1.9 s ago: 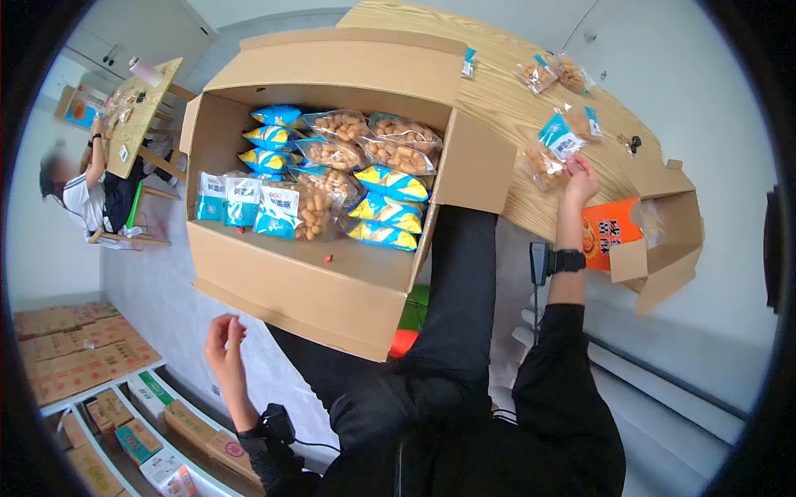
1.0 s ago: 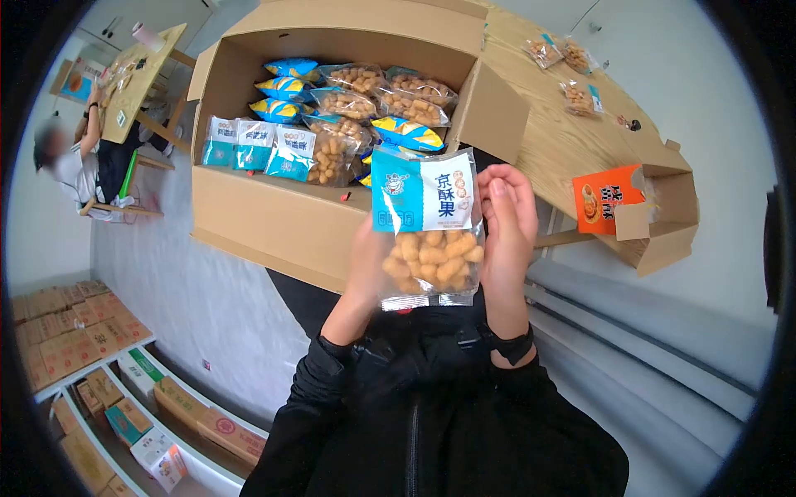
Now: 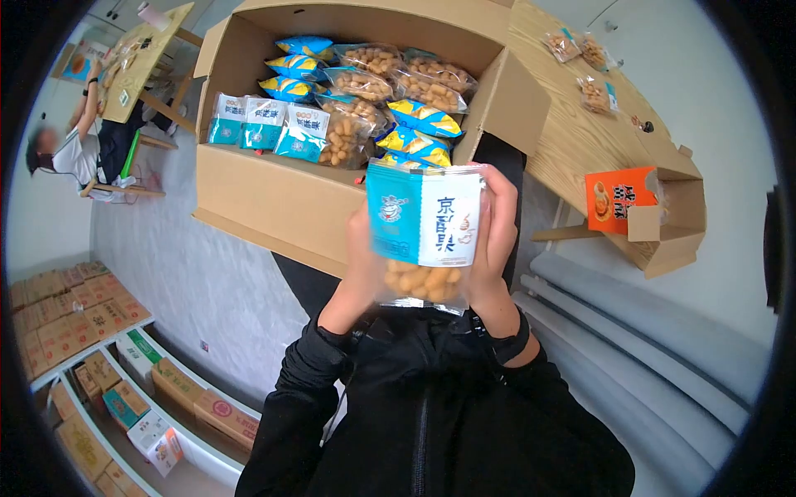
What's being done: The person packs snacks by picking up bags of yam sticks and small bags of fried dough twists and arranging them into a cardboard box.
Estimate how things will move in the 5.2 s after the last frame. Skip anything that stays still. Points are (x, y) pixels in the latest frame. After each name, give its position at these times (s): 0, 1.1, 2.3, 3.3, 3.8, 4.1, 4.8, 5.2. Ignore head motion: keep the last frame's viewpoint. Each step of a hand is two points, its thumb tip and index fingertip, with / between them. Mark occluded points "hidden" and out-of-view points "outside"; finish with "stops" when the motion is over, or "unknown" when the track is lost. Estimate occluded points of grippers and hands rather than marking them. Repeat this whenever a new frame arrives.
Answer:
teal-and-white bag of fried dough snacks: (424, 231) (417, 231) (366, 152) stops
teal-and-white bag of fried dough snacks: (597, 96) (597, 96) (597, 96) (597, 96) (597, 96) (597, 96) (589, 137) (534, 179)
left hand: (396, 209)/(403, 199) (396, 203)/(400, 192) (319, 139)/(316, 138) (263, 189)/(263, 191) (276, 186)/(275, 183) (282, 186)/(279, 184) (346, 198)/(345, 193) (456, 205)/(477, 184)
right hand: (482, 190)/(473, 175) (480, 199)/(475, 182) (515, 193)/(501, 189) (583, 106)/(582, 99) (589, 112)/(581, 112) (588, 105)/(580, 104) (600, 181)/(598, 169) (571, 236)/(548, 206)

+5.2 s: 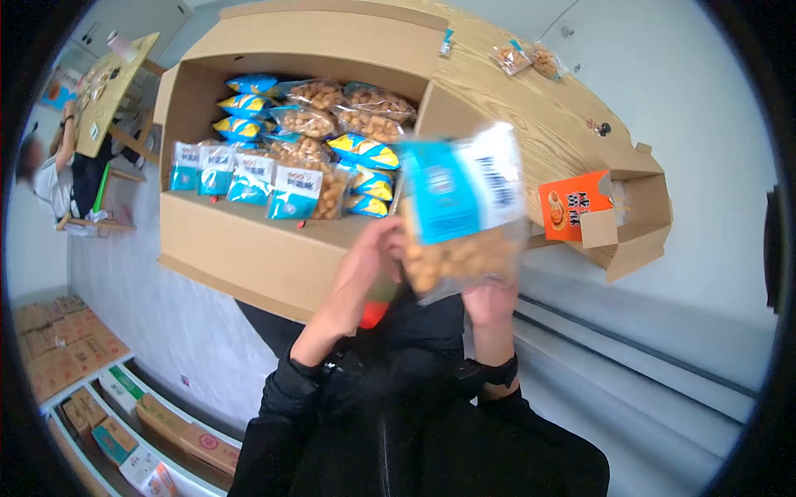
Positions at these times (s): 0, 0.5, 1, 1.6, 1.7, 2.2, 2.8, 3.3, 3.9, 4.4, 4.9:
teal-and-white bag of fried dough snacks: (463, 209) (399, 250) (364, 262) (388, 288) (385, 287) (377, 277) (391, 289) (301, 209) (352, 199) (355, 205) (352, 198)
left hand: (375, 248)/(401, 221) (344, 255)/(362, 248) (321, 245)/(344, 231) (334, 259)/(336, 266) (332, 255)/(336, 265) (329, 251)/(334, 265) (363, 266)/(355, 259) (256, 194)/(252, 195) (326, 192)/(319, 193) (317, 201)/(306, 199) (237, 217)/(241, 219)
right hand: (507, 260)/(481, 233) (430, 238)/(400, 232) (399, 239)/(375, 236) (390, 251)/(387, 253) (381, 259)/(388, 251) (407, 245)/(383, 237) (391, 221)/(370, 248) (485, 204)/(450, 224) (481, 212)/(452, 229) (484, 206)/(456, 222) (508, 118)/(498, 126)

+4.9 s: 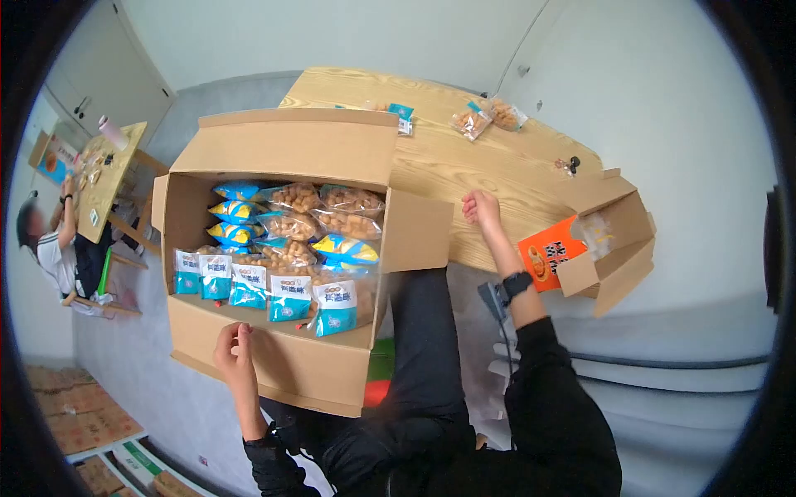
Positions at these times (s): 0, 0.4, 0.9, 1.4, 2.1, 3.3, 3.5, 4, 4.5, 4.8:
teal-and-white bag of fried dough snacks: (471, 121) (471, 121) (471, 121) (470, 127) (473, 200) (345, 386) (336, 389) (336, 393) (354, 391) (342, 382)
left hand: (243, 326)/(246, 327) (217, 330)/(222, 331) (215, 336)/(219, 341) (218, 333)/(219, 335) (276, 361)/(274, 359) (290, 373)/(313, 350) (295, 369)/(308, 352) (295, 360)/(310, 367) (312, 365)/(328, 362) (301, 367)/(310, 362)
right hand: (474, 191)/(466, 200) (470, 156)/(466, 152) (472, 137)/(467, 141) (475, 144)/(472, 145) (500, 219)/(502, 203) (368, 321)/(347, 332) (349, 352)/(347, 346) (346, 372)/(347, 350) (349, 375)/(354, 344) (344, 348)/(339, 341)

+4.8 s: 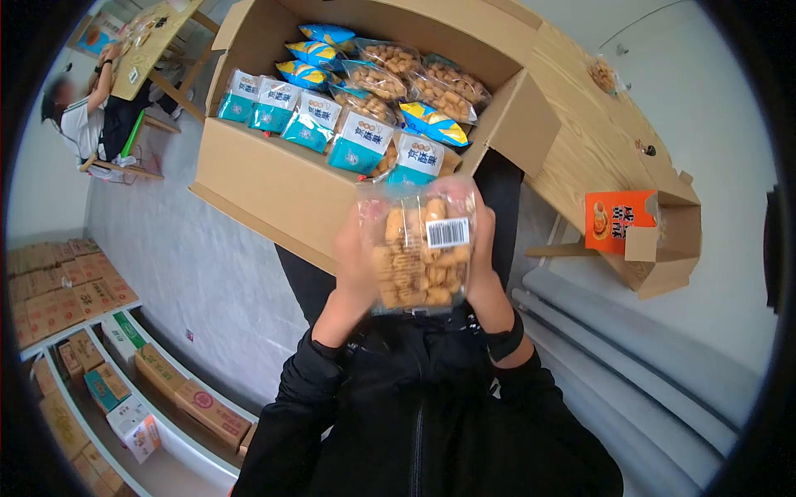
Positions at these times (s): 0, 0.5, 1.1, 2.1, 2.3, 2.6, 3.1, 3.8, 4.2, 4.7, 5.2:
teal-and-white bag of fried dough snacks: (418, 246) (417, 270) (433, 263) (279, 36) (280, 44) (272, 53) stops
left hand: (376, 211)/(385, 211) (423, 314)/(424, 295) (406, 217)/(401, 219) (256, 12)/(251, 14) (257, 22)/(252, 24) (249, 36)/(237, 35) (236, 92)/(232, 91) (358, 200)/(359, 182) (319, 210)/(320, 193) (310, 200)/(312, 184) (257, 217)/(255, 207)
right hand: (446, 197)/(435, 191) (456, 221)/(418, 205) (500, 263)/(444, 197) (541, 232)/(506, 216) (539, 231)/(507, 217) (525, 226)/(496, 216) (486, 217)/(474, 216) (547, 134)/(553, 133) (588, 95)/(599, 90) (620, 92)/(621, 89) (609, 99)/(609, 92)

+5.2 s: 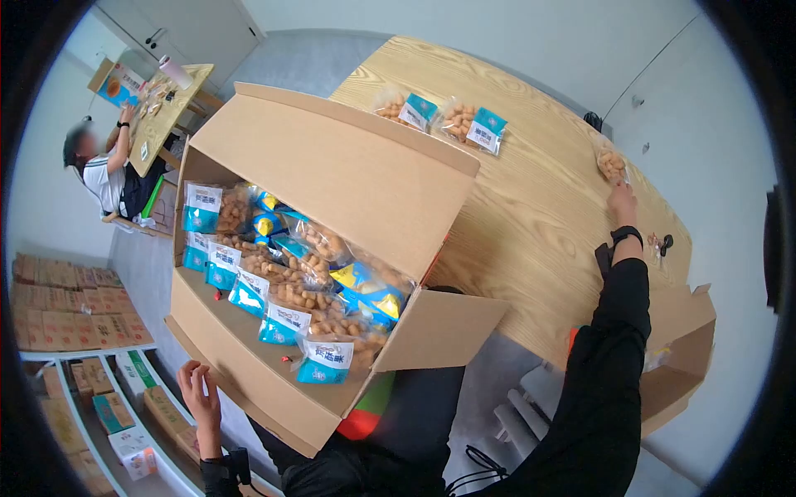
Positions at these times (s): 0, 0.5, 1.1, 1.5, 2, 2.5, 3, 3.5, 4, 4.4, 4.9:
teal-and-white bag of fried dough snacks: (611, 163) (600, 162) (588, 187) (553, 239) (501, 443) (279, 463) (290, 469) (294, 456) (292, 447) (290, 451) (282, 468)
left hand: (207, 377)/(205, 371) (211, 375)/(209, 368) (207, 382)/(206, 379) (225, 400)/(225, 395) (242, 413)/(245, 405) (250, 418)/(279, 429) (284, 442)/(294, 436) (265, 424)/(286, 412) (275, 421)/(284, 408) (276, 424)/(291, 415) (257, 441)/(277, 440)
right hand: (616, 196)/(617, 184) (595, 181)/(610, 156) (593, 166)/(589, 168) (543, 249)/(552, 225) (522, 451)/(533, 438) (299, 468)/(280, 461) (305, 458)/(304, 442) (317, 432)/(307, 418) (310, 423)/(308, 411) (296, 432)/(300, 420) (299, 445)/(293, 423)

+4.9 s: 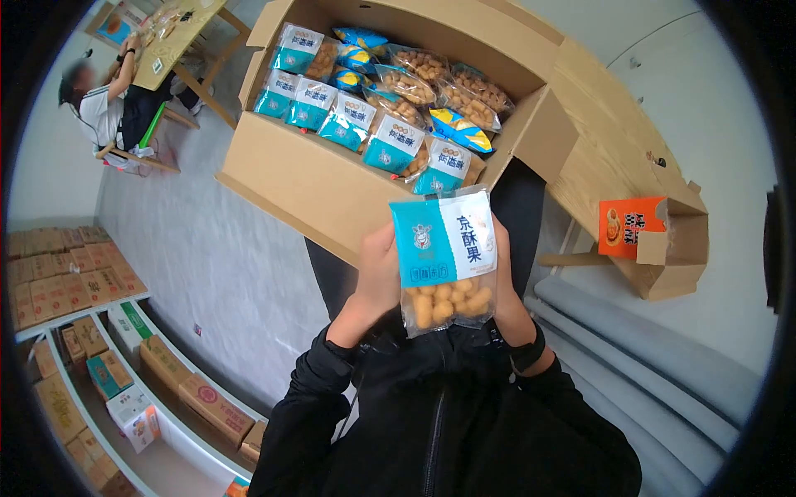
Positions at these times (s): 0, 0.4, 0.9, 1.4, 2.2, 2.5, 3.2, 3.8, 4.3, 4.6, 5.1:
teal-and-white bag of fried dough snacks: (446, 260) (446, 261) (422, 189) (349, 50) (343, 55) (338, 57) (344, 63) (351, 49) (345, 64) (342, 62) (345, 57)
left hand: (410, 231)/(427, 233) (375, 211)/(400, 205) (396, 149)/(392, 148) (326, 27)/(318, 29) (317, 35)/(312, 34) (310, 38)/(300, 36) (317, 50)/(310, 57) (325, 35)/(318, 37) (317, 52)/(309, 52) (313, 53)/(302, 53) (270, 96)/(271, 100)
right hand: (466, 222)/(451, 202) (485, 207)/(458, 203) (505, 190)/(482, 191) (499, 225)/(488, 227) (488, 220)/(479, 222) (487, 220)/(478, 223) (483, 220)/(476, 224) (486, 220)/(480, 222) (490, 218)/(482, 223) (485, 219)/(478, 223) (587, 175)/(576, 174)

